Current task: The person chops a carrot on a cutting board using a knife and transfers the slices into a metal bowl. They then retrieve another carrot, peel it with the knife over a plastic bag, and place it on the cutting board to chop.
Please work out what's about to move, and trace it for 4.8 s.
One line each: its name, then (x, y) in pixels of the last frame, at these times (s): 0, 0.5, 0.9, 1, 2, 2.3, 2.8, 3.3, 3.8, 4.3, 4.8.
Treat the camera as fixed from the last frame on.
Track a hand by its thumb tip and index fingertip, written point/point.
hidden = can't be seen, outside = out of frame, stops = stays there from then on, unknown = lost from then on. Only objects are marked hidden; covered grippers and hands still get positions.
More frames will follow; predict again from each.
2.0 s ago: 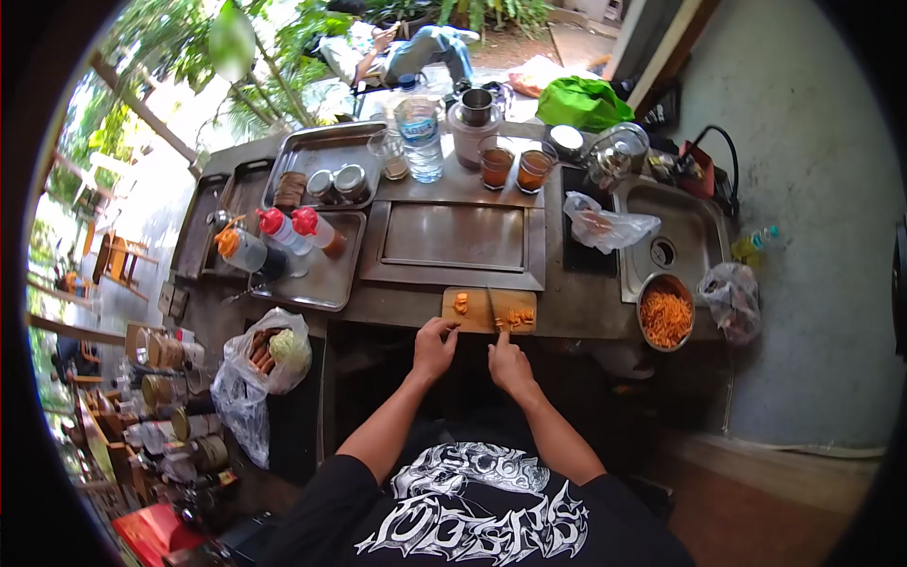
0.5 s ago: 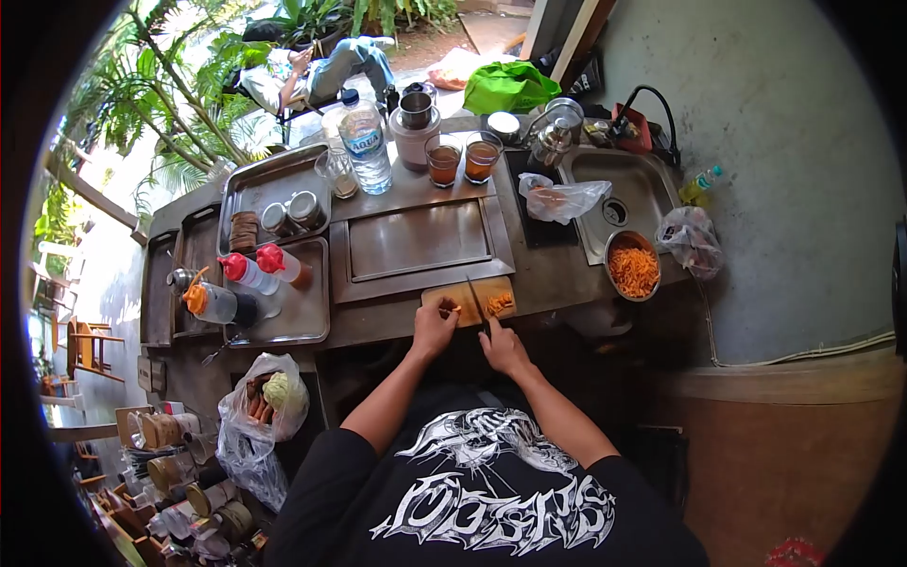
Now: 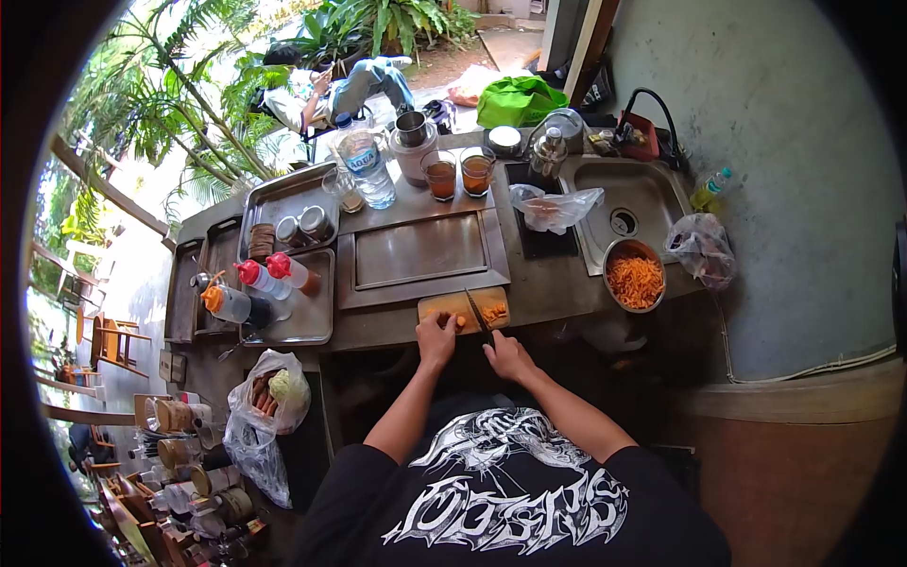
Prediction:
kitchen knife: (478, 315) (480, 318) (468, 314) (466, 314) (473, 311) (471, 314) (467, 313) (462, 314) stops
left hand: (455, 316)/(450, 318) (445, 319)/(437, 314) (460, 322)/(455, 317) (457, 322)/(453, 318) (460, 333)/(461, 326) (461, 331)/(463, 325) (461, 332)/(463, 326) (460, 329)/(460, 323) stops
right hand: (485, 346)/(496, 341) (489, 348)/(497, 344) (474, 351)/(484, 340) (469, 348)/(479, 338) (474, 348)/(485, 335) (473, 350)/(484, 338) (478, 356)/(483, 342) stops

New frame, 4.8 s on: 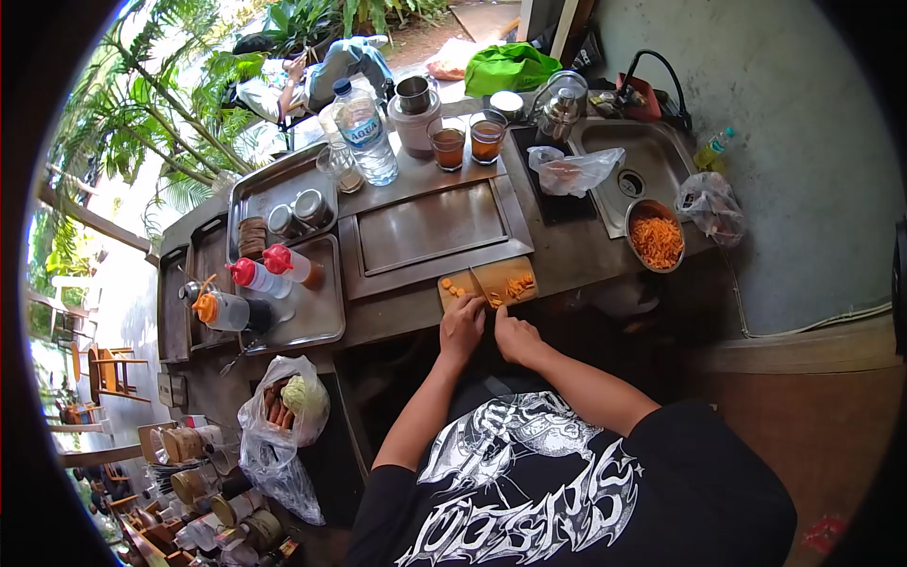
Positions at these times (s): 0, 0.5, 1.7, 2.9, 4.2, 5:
kitchen knife: (482, 289) (493, 283) (487, 283) (481, 283) (516, 283) (494, 291)
right hand: (507, 338)/(507, 319) (511, 323)/(516, 311) (513, 337)/(513, 311) (512, 334)/(511, 312) (529, 319)/(537, 310) (520, 340)/(520, 320)

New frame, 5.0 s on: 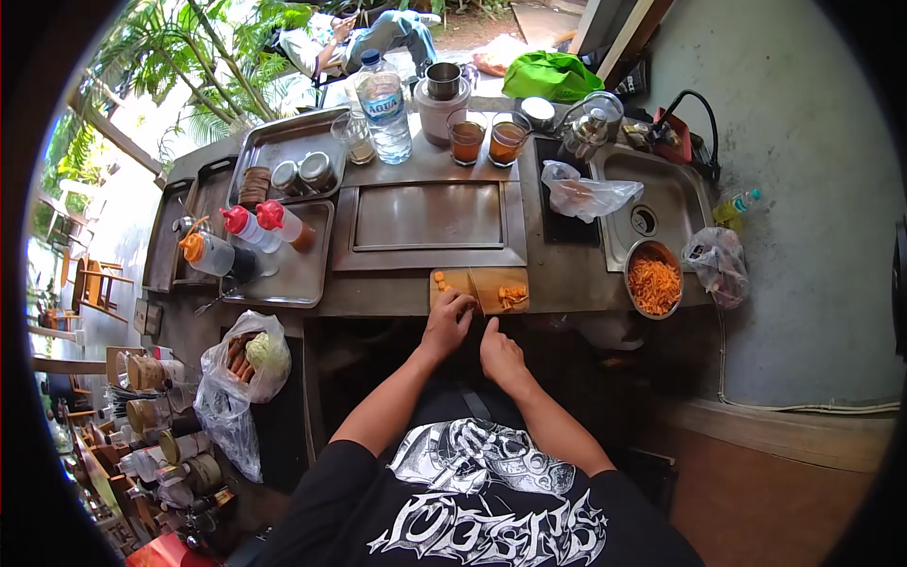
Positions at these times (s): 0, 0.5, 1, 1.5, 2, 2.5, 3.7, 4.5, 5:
round carrot slices: (468, 301) (467, 301) (467, 301) (466, 301) (465, 301) (443, 287) (460, 302) stops
left hand: (470, 311)/(472, 302) (469, 309)/(471, 303) (468, 308)/(469, 302) (466, 309)/(466, 305) (466, 307)/(465, 300) (448, 301)/(446, 297) (465, 313)/(465, 305) (460, 308)/(458, 305) (459, 307)/(456, 304)

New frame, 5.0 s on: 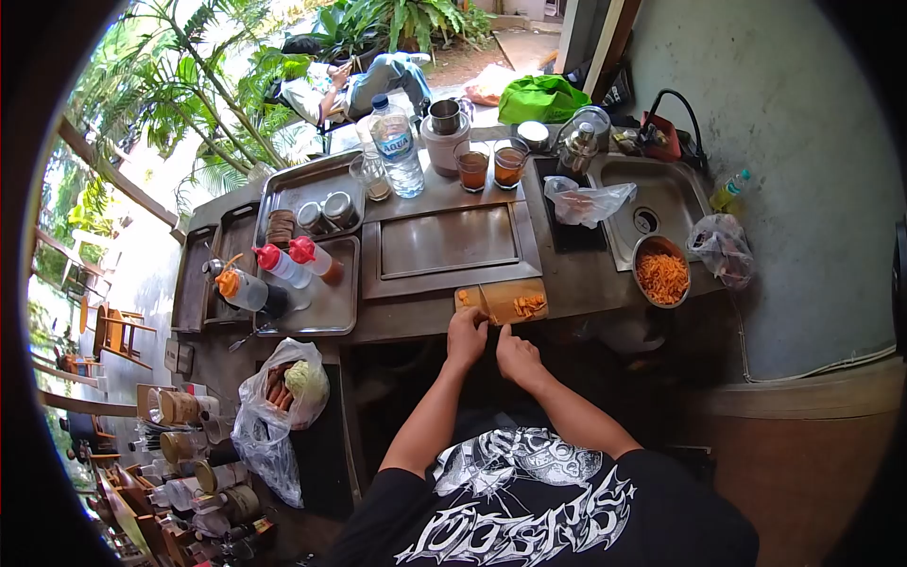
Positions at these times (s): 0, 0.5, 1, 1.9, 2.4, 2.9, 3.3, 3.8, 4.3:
kitchen knife: (488, 306) (484, 304) (484, 306) (482, 305) (480, 305) (481, 309) (512, 300) (503, 306) (503, 306)
round carrot slices: (485, 316) (484, 316) (483, 317) (482, 316) (480, 313) (472, 315) (457, 299) (481, 304) (492, 308)
left hand: (484, 320)/(481, 317) (485, 322)/(484, 319) (483, 324)/(482, 319) (481, 321)/(481, 315) (481, 321)/(481, 316) (476, 322)/(475, 318) (457, 307)/(453, 297) (481, 307)/(481, 297) (491, 316)/(487, 306)
right hand: (507, 357)/(509, 335) (504, 352)/(507, 331) (502, 355)/(505, 334) (498, 352)/(502, 335) (497, 345)/(500, 332) (496, 349)/(502, 337) (514, 336)/(524, 325) stops

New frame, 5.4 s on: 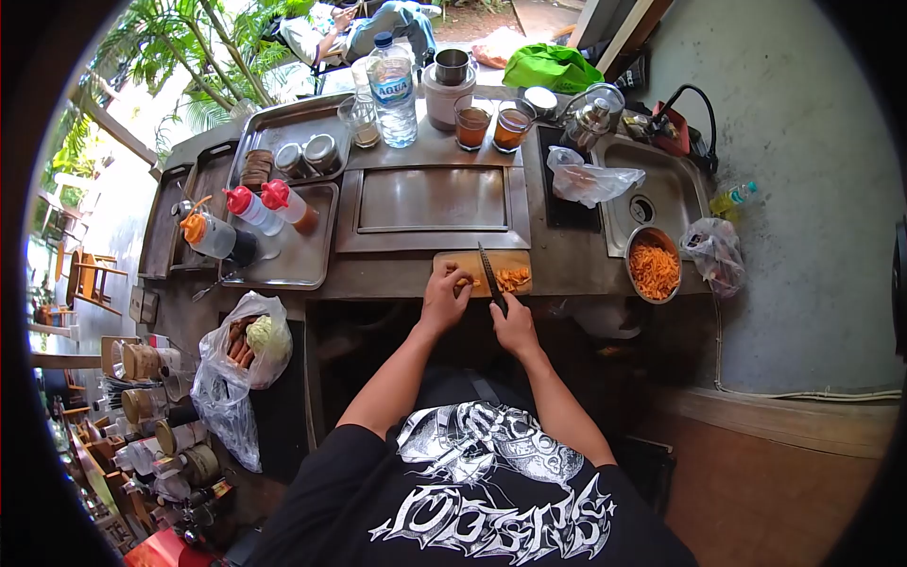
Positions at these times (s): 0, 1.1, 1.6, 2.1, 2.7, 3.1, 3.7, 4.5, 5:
kitchen knife: (489, 274) (479, 274) (477, 272) (484, 274) (477, 274) (473, 269) stops
right hand: (494, 303)/(500, 297) (489, 317)/(494, 309) (485, 330)/(494, 303) (488, 323)/(498, 301) (485, 328)/(492, 309) (484, 322)/(490, 300) (480, 323)/(486, 303) (478, 321)/(485, 305) (476, 310)/(482, 302)

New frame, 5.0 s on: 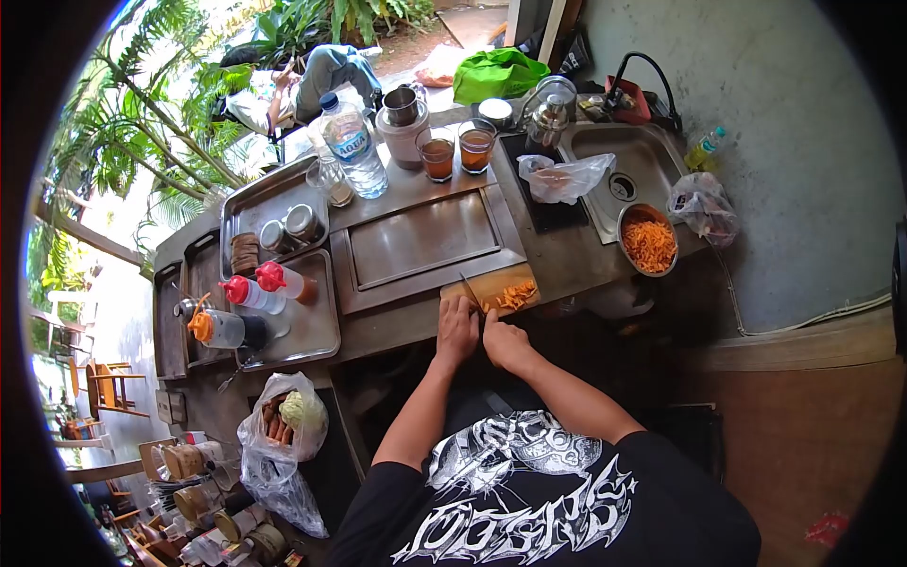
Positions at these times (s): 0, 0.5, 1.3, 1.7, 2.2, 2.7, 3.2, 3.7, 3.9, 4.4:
kitchen knife: (473, 295) (484, 294) (556, 277) (600, 254) (628, 247) (658, 252) (644, 251) (640, 256) (650, 241) (657, 232)
wooden cutting board: (490, 293) (490, 293) (512, 292) (541, 286) (570, 280) (596, 244) (610, 235) (608, 232) (617, 233) (631, 240)
pile of chopped carrot: (514, 296) (514, 296) (536, 295) (567, 289) (592, 279) (624, 242) (646, 236) hidden hidden hidden
left hand: (474, 313)/(472, 308) (466, 314)/(462, 309) (496, 317)/(459, 292) (521, 310)/(489, 284) (533, 303)/(515, 289) (578, 264)/(567, 249) (598, 252)/(581, 235) (599, 250)/(581, 235) (609, 250)/(591, 234) (618, 260)/(606, 237)
right hand: (491, 334)/(495, 325) (499, 339)/(502, 321) (553, 306)/(560, 293) (590, 290)/(592, 284) (622, 277)/(620, 271) (663, 264)/(658, 261) (651, 267)/(650, 267) (644, 266)/(639, 267) (653, 263)/(650, 265) (663, 253)/(653, 262)

